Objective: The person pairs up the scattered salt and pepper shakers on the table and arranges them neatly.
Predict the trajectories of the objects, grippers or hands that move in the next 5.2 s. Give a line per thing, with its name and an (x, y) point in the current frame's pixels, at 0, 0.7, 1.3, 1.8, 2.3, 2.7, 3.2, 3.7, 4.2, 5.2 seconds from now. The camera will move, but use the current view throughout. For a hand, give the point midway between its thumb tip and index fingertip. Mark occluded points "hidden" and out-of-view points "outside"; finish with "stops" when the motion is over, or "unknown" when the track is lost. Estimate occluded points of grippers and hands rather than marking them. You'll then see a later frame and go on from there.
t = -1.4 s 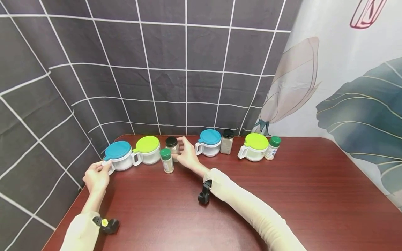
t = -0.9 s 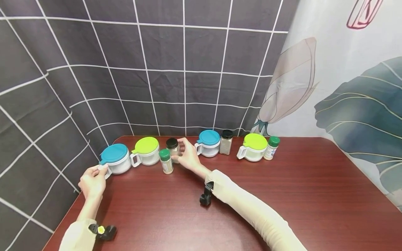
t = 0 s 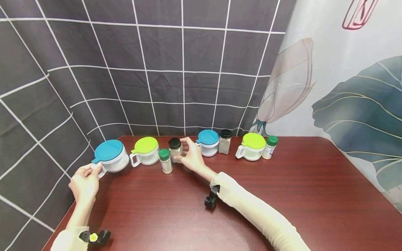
white seasoning pot with blue lid: (112, 155) (114, 150) (120, 146) (128, 144) (137, 140) (143, 139) (150, 139) (161, 142) (170, 146) (193, 158)
glass shaker with black cap: (176, 150) (179, 149) (183, 147) (187, 147) (190, 148) (192, 148) (197, 148) (203, 149) (209, 151) (220, 153)
left hand: (98, 164) (99, 159) (107, 155) (114, 151) (123, 148) (128, 147) (135, 146) (146, 148) (154, 151) (178, 161)
right hand: (179, 150) (182, 149) (186, 148) (190, 148) (193, 149) (195, 149) (199, 149) (205, 150) (212, 152) (223, 153)

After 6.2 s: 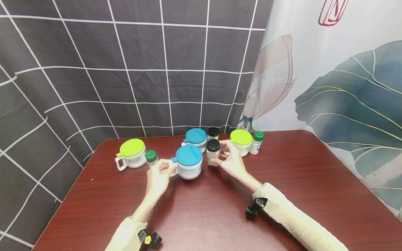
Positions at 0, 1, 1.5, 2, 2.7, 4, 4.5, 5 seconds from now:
white seasoning pot with blue lid: (189, 161) (194, 159) (195, 160) (195, 160) (197, 158) stops
left hand: (176, 164) (183, 163) (184, 164) (185, 164) (187, 162) (183, 156) (170, 154) (163, 155)
right hand: (217, 152) (220, 154) (220, 155) (219, 156) (220, 154) (222, 146) (216, 144) (212, 142)

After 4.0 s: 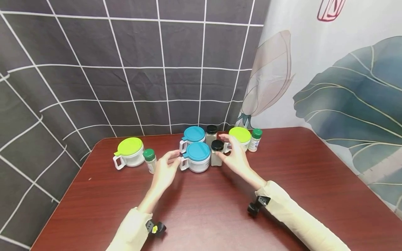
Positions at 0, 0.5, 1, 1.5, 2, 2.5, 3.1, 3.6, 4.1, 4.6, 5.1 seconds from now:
left hand: (181, 155) (168, 153) (161, 154) (150, 151) (144, 152) (138, 152) (133, 153) (128, 154) (122, 155) (116, 155) (113, 156)
right hand: (220, 145) (215, 142) (210, 141) (198, 142) (186, 144) (176, 146) (169, 148) (163, 150) (160, 152) (158, 153) (157, 154)

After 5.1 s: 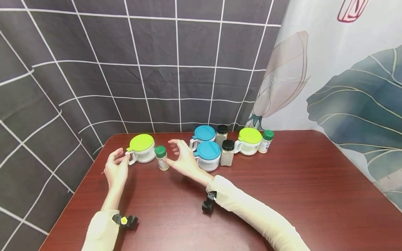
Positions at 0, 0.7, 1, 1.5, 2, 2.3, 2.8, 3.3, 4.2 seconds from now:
white seasoning pot with lime green lid: (143, 148) (143, 148) (142, 148) (142, 149) (143, 151) (144, 151) (145, 151) (146, 151) (150, 153)
left hand: (126, 152) (129, 153) (129, 153) (129, 156) (130, 157) (133, 157) (134, 157) stops
right hand: (168, 151) (164, 153) (162, 154) (162, 155) (163, 155) (163, 156) (164, 157) (165, 159) (166, 160)

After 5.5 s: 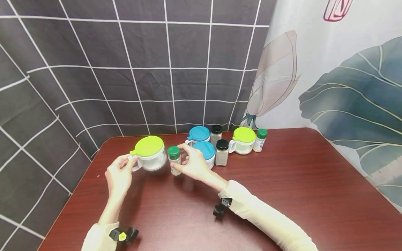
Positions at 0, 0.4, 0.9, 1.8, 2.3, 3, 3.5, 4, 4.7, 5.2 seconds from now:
white seasoning pot with lime green lid: (150, 153) (155, 154) (162, 158) (176, 167) (185, 169) (199, 169) (209, 170) (216, 173) (223, 175) (228, 174)
shaker with green cap: (175, 160) (181, 162) (188, 163) (203, 168) (213, 170) (225, 170) (233, 171) (239, 173) (244, 174) (248, 174)
left hand: (135, 156) (140, 158) (146, 161) (160, 169) (170, 170) (185, 169) (196, 170) (204, 173) (211, 175) (217, 174)
right hand: (175, 158) (181, 159) (188, 160) (204, 166) (214, 168) (226, 168) (233, 169) (240, 171) (246, 172) (250, 171)

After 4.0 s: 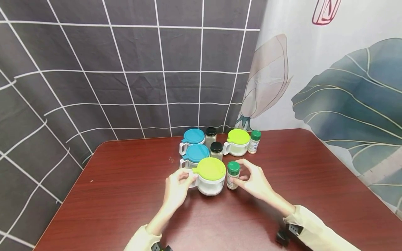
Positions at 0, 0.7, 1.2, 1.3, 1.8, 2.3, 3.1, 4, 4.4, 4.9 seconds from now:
white seasoning pot with lime green lid: (210, 175) (217, 177) (222, 176) (223, 174) (228, 172) (233, 169) (238, 164) (240, 162) stops
shaker with green cap: (233, 175) (238, 175) (242, 175) (243, 174) (249, 172) (254, 168) (258, 163) (259, 160) stops
left hand: (198, 175) (205, 177) (211, 176) (212, 176) (217, 174) (222, 171) (229, 167) (232, 164) stops
right hand: (234, 173) (240, 173) (244, 173) (245, 172) (251, 170) (256, 166) (259, 160) (261, 158) (262, 157) (264, 157)

